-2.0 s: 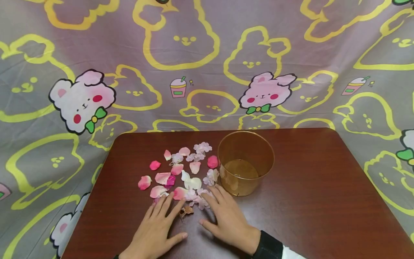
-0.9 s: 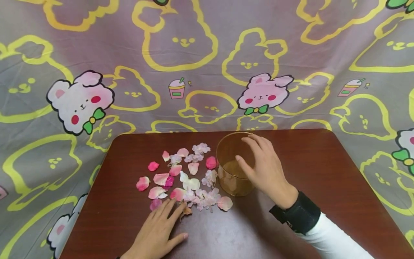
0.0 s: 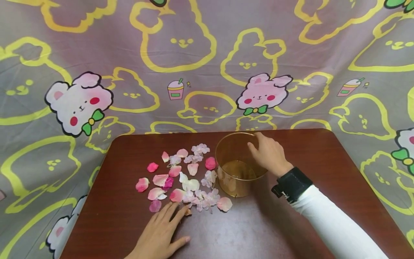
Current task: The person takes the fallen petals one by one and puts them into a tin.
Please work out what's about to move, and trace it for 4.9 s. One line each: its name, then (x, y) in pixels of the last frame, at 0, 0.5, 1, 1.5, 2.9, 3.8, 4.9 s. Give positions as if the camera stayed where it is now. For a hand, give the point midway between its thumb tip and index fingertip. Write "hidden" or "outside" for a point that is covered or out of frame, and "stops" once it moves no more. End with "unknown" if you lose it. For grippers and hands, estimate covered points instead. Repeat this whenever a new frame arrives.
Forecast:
left hand: (183, 219) (182, 216) (173, 206) (155, 205) (158, 205) (190, 183) (222, 163)

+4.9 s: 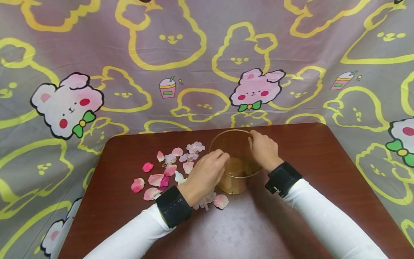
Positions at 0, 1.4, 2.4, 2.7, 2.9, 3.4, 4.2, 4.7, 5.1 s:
left hand: (216, 161) (214, 168) (176, 171) (163, 174) (154, 175) (138, 179) (136, 185) (135, 185) (138, 181)

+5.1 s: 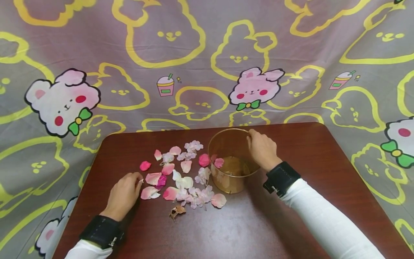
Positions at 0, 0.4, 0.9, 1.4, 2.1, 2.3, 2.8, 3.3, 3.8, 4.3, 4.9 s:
pink petal with a cream edge: (142, 181) (151, 177) (169, 171) (185, 166) (204, 160) (209, 160) (222, 155) (225, 158) (225, 165) (225, 171) (225, 171)
left hand: (135, 179) (146, 175) (164, 171) (178, 167) (197, 161) (201, 160) (212, 157) (215, 157) (218, 154) (210, 150) (191, 150)

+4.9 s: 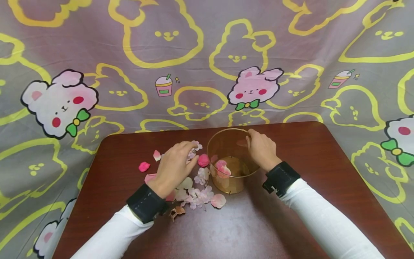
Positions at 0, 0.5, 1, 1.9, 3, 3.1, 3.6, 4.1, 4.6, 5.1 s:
small hot-pink petal: (144, 167) (144, 167) (144, 167) (144, 167) (141, 165) (141, 162) (152, 157) (166, 155) (182, 149) (200, 150)
left hand: (190, 151) (173, 157) (158, 161) (139, 168) (133, 165) (133, 164) (145, 156) (160, 154) (174, 149) (191, 150)

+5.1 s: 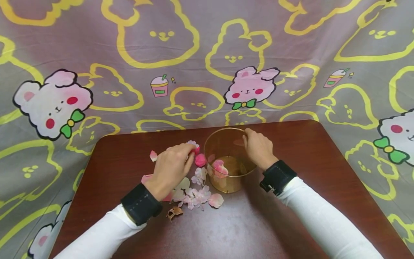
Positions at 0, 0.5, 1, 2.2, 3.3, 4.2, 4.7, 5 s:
small hot-pink petal: (197, 150) (214, 153) (220, 160) (220, 182) stops
left hand: (188, 150) (204, 155) (209, 159) (209, 158) (203, 171) (212, 193) (209, 200) (208, 199)

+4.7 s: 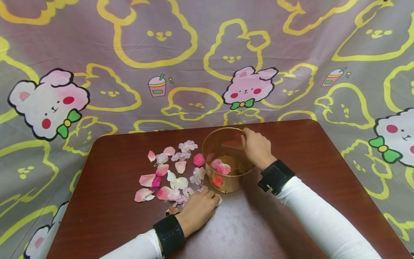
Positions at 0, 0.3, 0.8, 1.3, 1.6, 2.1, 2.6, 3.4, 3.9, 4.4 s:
pale pink and cream petal: (219, 200) (219, 202) (224, 199) (227, 200) (231, 195) (232, 184) (230, 165) (231, 177) (231, 183) (231, 183)
left hand: (207, 200) (206, 198) (214, 197) (216, 199) (219, 195) (220, 186) (218, 167) (219, 163) (218, 164) (207, 155)

